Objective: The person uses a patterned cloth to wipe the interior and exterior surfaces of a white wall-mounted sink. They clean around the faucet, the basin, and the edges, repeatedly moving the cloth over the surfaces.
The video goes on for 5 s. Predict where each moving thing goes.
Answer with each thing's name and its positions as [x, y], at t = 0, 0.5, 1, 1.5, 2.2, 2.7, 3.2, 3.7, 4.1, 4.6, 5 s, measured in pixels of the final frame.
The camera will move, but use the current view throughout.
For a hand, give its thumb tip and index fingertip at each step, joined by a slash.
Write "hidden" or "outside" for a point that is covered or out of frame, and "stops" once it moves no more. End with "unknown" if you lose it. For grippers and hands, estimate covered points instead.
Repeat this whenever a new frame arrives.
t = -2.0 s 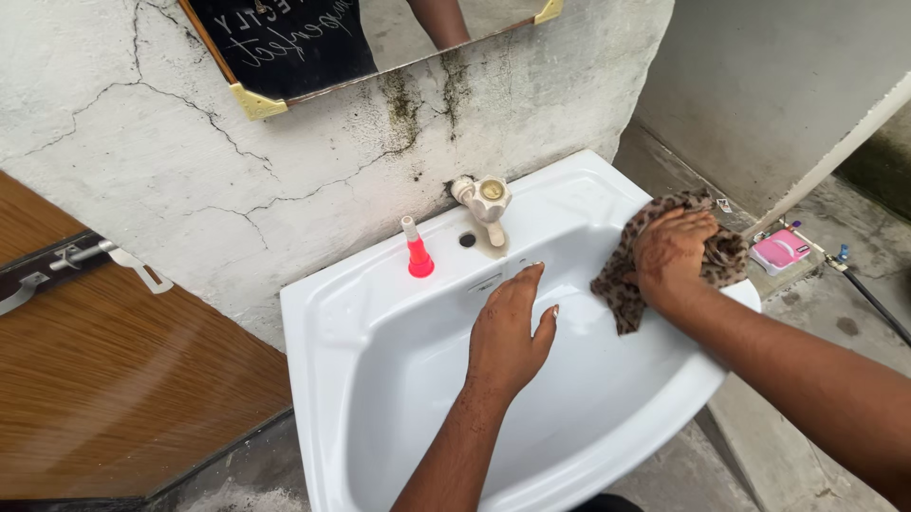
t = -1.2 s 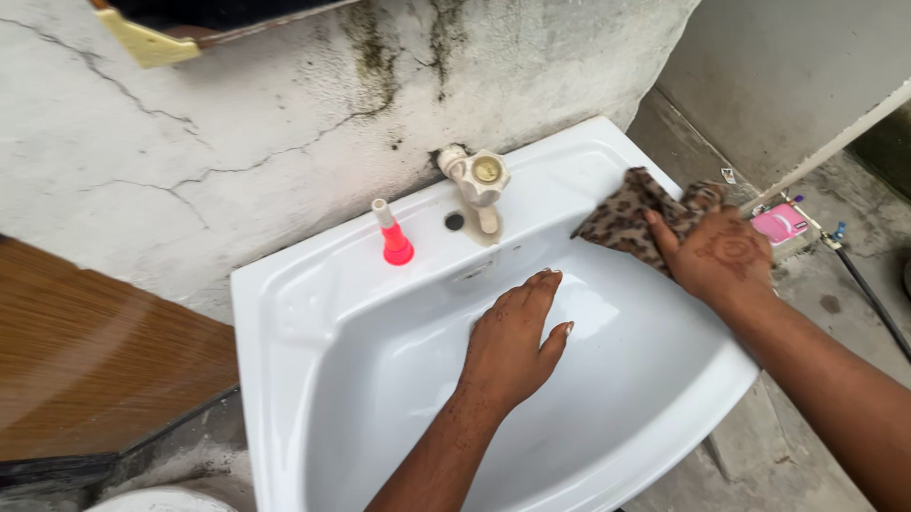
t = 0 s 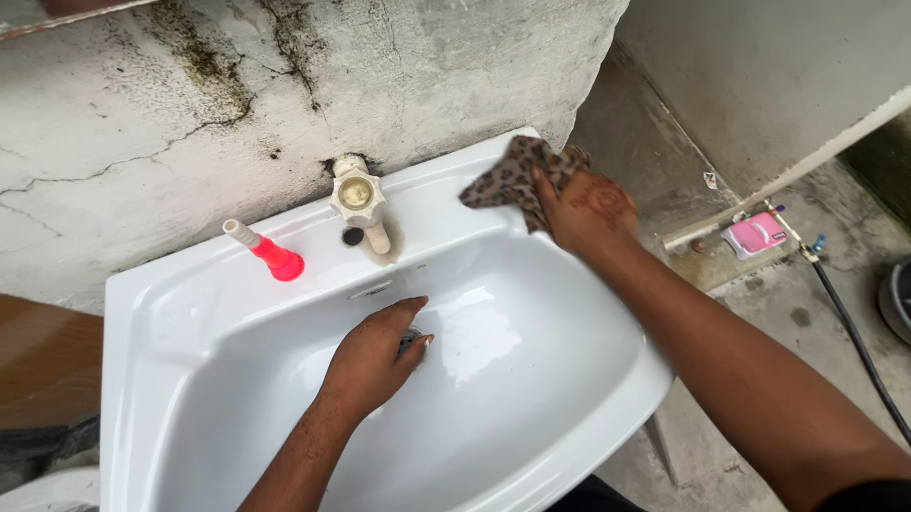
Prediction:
leopard-print cloth: [524, 179] [548, 187] [578, 222] [536, 216] [585, 270] [734, 218] [587, 260] [528, 154] [627, 306] [540, 188] [571, 232]
left hand: [429, 340]/[423, 303] [524, 218]/[521, 183] [534, 209]/[549, 200] [490, 184]/[497, 164] [533, 203]/[535, 190] [532, 202]/[539, 193] [529, 195]/[538, 188] [512, 195]/[520, 187] [515, 196]/[524, 189] [519, 204]/[527, 193] [521, 206]/[530, 195]
right hand: [534, 176]/[566, 213] [510, 215]/[554, 153] [536, 264]/[590, 171] [514, 258]/[497, 187] [597, 268]/[602, 297] [715, 238]/[723, 219] [611, 308]/[595, 279] [527, 193]/[525, 182] [629, 332]/[635, 337] [530, 206]/[550, 207] [574, 254]/[589, 239]

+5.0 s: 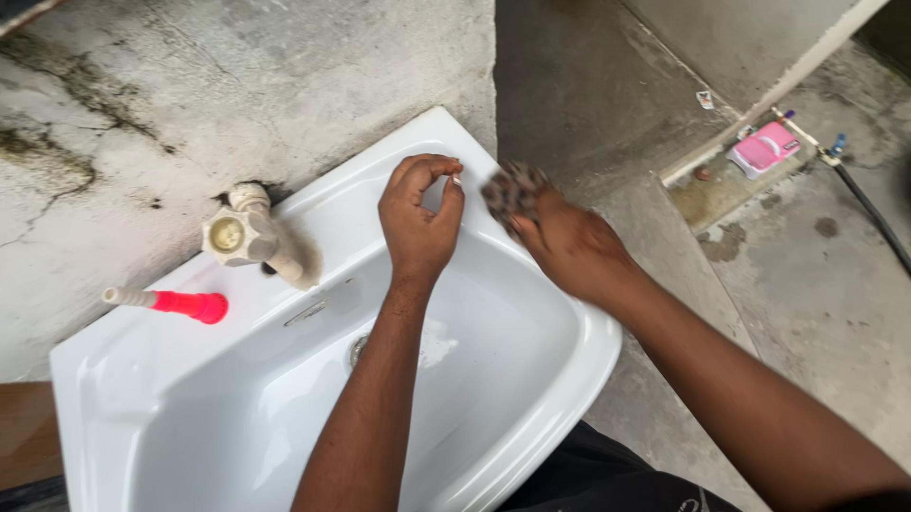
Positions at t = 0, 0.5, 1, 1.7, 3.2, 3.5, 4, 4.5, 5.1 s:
leopard-print cloth: [515, 196] [575, 254] [474, 124] [471, 427] outside outside outside [371, 504] [291, 479]
left hand: [450, 179]/[457, 166] [449, 179]/[454, 172] [493, 177]/[472, 137] outside/[466, 508] outside outside outside outside [298, 510]/outside
right hand: [518, 221]/[540, 200] [571, 284]/[592, 259] [469, 171]/[477, 138] outside/[499, 496] outside outside outside/[311, 501] [256, 398]/[289, 390] [295, 365]/[324, 332]

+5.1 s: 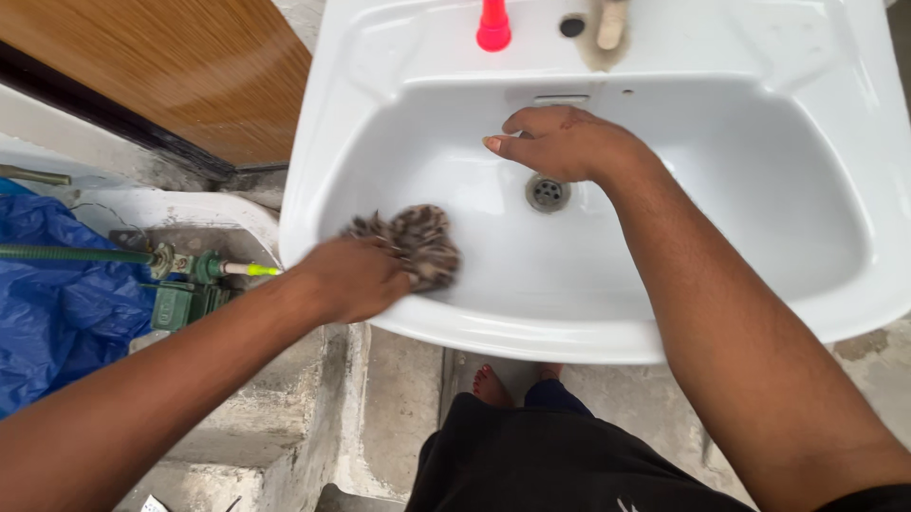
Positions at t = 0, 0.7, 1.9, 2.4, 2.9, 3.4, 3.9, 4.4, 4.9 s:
leopard-print cloth: [407, 247] [410, 246] [705, 237] [417, 244] [653, 224] [660, 256] [395, 232] [759, 269] [485, 172]
left hand: [407, 274]/[380, 302] [412, 285]/[418, 261] [693, 278]/[709, 235] [425, 294]/[419, 258] [666, 288]/[654, 222] [687, 305]/[671, 259] [389, 290]/[395, 272] [745, 306]/[746, 287] [498, 234]/[478, 168]
right hand: [491, 145]/[514, 139] [507, 170]/[543, 166] [659, 189]/[660, 179] [653, 177]/[651, 166] [652, 163]/[646, 154] [645, 158]/[640, 152] [650, 154]/[646, 152] [651, 154]/[648, 148] [648, 162]/[646, 157]

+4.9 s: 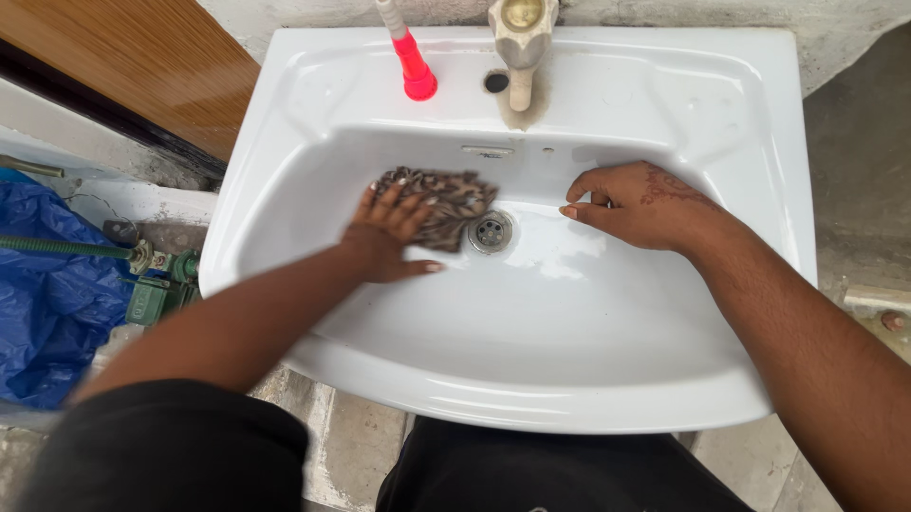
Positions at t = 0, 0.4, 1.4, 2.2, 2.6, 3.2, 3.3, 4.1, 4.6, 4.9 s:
leopard-print cloth: [433, 208] [639, 337] [366, 278] [389, 254] [624, 265] [385, 305] [361, 261] [537, 283] [335, 299] [589, 296]
left hand: [440, 269]/[429, 202] [605, 352]/[608, 349] [409, 342]/[413, 310] [440, 329]/[410, 275] [677, 351]/[635, 268] [283, 250]/[297, 224] [240, 247]/[268, 213] [205, 242]/[249, 209] [278, 230]/[292, 214] [276, 228]/[294, 217]
right hand: [569, 215]/[576, 208] [565, 221]/[571, 209] [570, 223]/[575, 212] [570, 208]/[574, 199] [571, 210]/[575, 201] [370, 344]/[357, 305] [355, 318]/[327, 270] [535, 343]/[518, 296] [327, 312]/[346, 292] [536, 351]/[564, 319]

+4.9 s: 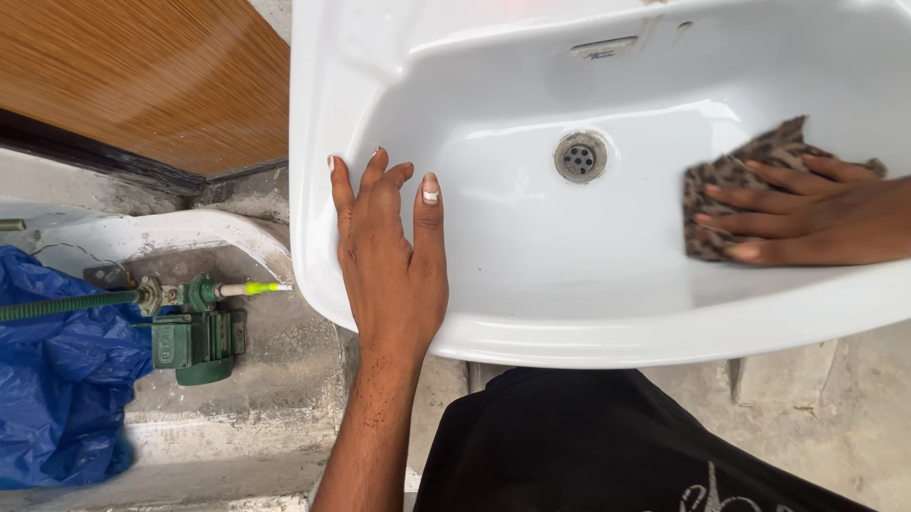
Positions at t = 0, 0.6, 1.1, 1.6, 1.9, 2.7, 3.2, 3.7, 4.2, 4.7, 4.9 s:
leopard-print cloth: [766, 191] [589, 146] [466, 240] [773, 222] [443, 229] [448, 255] [493, 255] [574, 151] [667, 159] [470, 188] [608, 169]
left hand: [429, 186]/[409, 178] [439, 189]/[408, 181] [443, 182]/[421, 183] [440, 189]/[426, 194] [383, 186]/[407, 179] [391, 187]/[407, 187] [446, 186]/[438, 188] [510, 235]/[491, 211] [717, 226]/[714, 162] [496, 242]/[498, 201] [642, 238]/[653, 176]
right hand: [707, 267]/[694, 233] [572, 212]/[546, 152] [443, 294]/[442, 257] [710, 275]/[695, 244] [433, 288]/[411, 243] [419, 288]/[401, 248] [515, 303]/[492, 264] [667, 74]/[655, 83] [662, 83]/[661, 96] [670, 86]/[657, 97] [668, 78]/[678, 119]

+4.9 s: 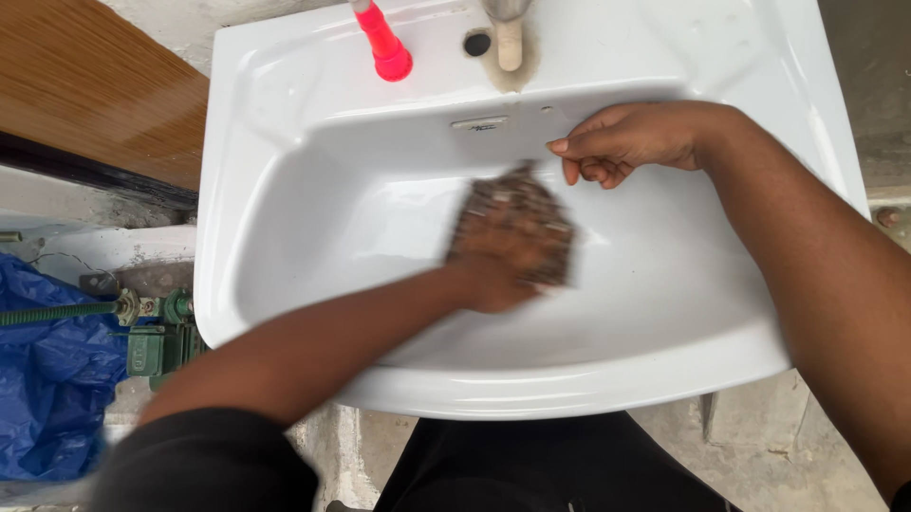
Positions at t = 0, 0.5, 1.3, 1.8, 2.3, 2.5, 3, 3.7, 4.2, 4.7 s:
leopard-print cloth: [512, 228] [351, 238] [664, 265] [400, 220] [610, 237] [588, 216] [446, 286] [669, 271] [465, 326] [383, 322]
left hand: [546, 294]/[564, 233] [388, 287]/[396, 244] [696, 316]/[712, 272] [439, 266]/[442, 208] [647, 292]/[653, 235] [617, 263]/[626, 204] [486, 339]/[493, 288] [746, 315]/[747, 260] [510, 357]/[513, 327] [433, 346]/[420, 327]
right hand: [550, 152]/[572, 186] [552, 157]/[579, 192] [546, 163]/[540, 178] [544, 158]/[552, 169] [547, 167]/[559, 171] [550, 177]/[560, 162] [620, 194]/[591, 82] [574, 153]/[578, 65] [576, 142]/[581, 58] [579, 135]/[585, 52]

